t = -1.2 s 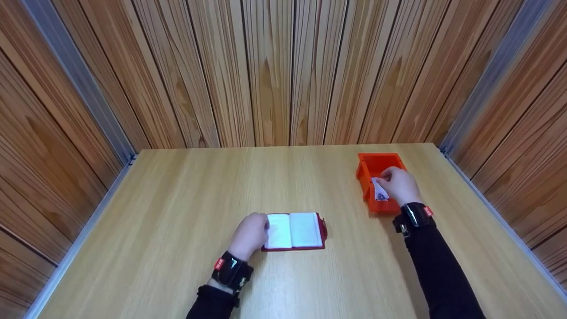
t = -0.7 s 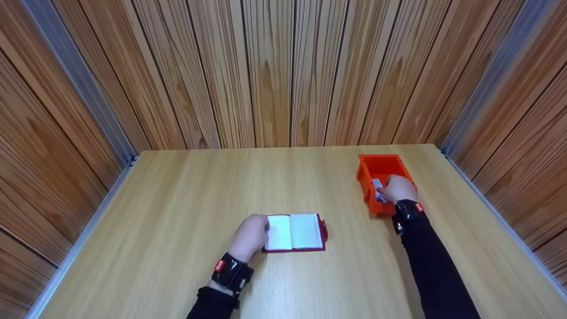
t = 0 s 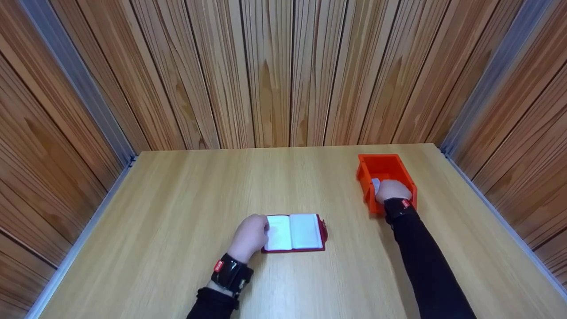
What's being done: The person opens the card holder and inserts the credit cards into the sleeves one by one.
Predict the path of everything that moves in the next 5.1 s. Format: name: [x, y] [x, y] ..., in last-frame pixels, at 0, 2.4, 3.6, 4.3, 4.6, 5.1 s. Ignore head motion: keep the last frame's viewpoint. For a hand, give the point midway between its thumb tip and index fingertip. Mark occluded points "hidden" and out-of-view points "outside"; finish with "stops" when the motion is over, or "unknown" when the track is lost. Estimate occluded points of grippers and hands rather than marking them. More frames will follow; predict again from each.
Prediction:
white credit card: [377, 186] hidden [376, 180] [379, 177] [381, 174] [382, 163]

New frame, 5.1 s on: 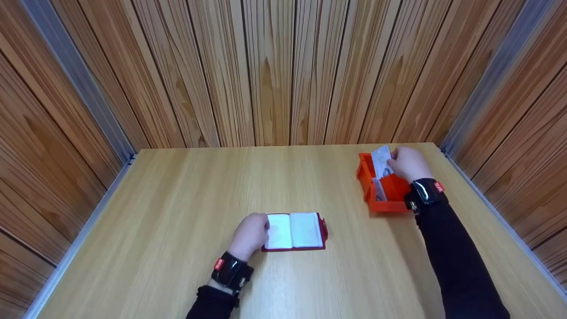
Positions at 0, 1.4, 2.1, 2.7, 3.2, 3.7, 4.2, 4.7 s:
white credit card: [383, 162] [319, 191] [302, 218] [299, 227] [295, 226] [293, 227] [291, 230] [286, 230]
right hand: [393, 163] [329, 193] [312, 215] [306, 223] [303, 223] [302, 223] [300, 223] [295, 225]

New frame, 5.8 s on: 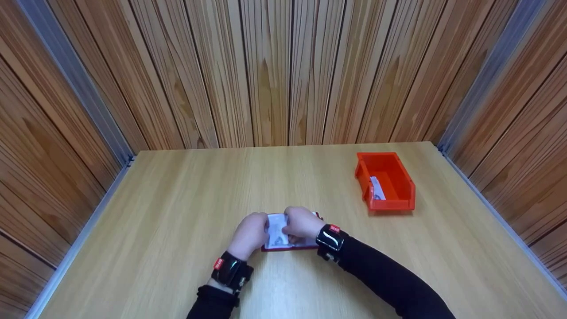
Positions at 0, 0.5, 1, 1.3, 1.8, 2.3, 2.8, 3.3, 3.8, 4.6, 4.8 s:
right hand: [289, 228] [288, 224] [303, 213] [306, 212] [309, 215] [308, 214] [309, 212] [305, 210] [301, 208] [287, 213] [287, 218]

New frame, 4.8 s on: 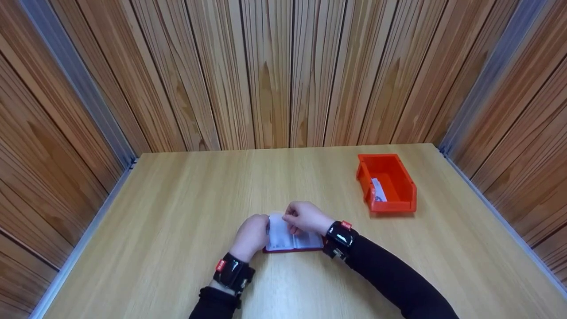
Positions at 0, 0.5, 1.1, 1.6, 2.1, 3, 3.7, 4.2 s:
right hand: [289, 220] [291, 228] [292, 230] [292, 231] [292, 231] [291, 231] [301, 221] [331, 192]

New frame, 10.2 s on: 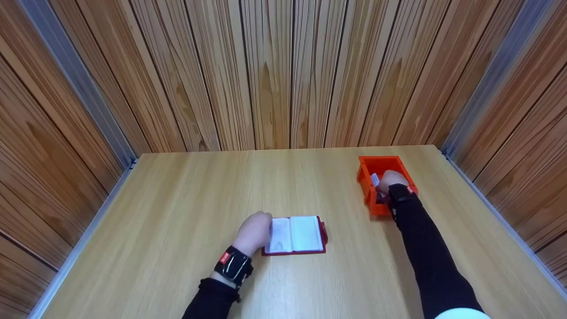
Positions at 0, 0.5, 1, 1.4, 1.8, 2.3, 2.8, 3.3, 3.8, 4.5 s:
white credit card: [377, 184] [378, 183] [379, 183] [379, 182] [379, 180] [379, 173] [370, 164] [347, 172] [328, 187] [306, 214]

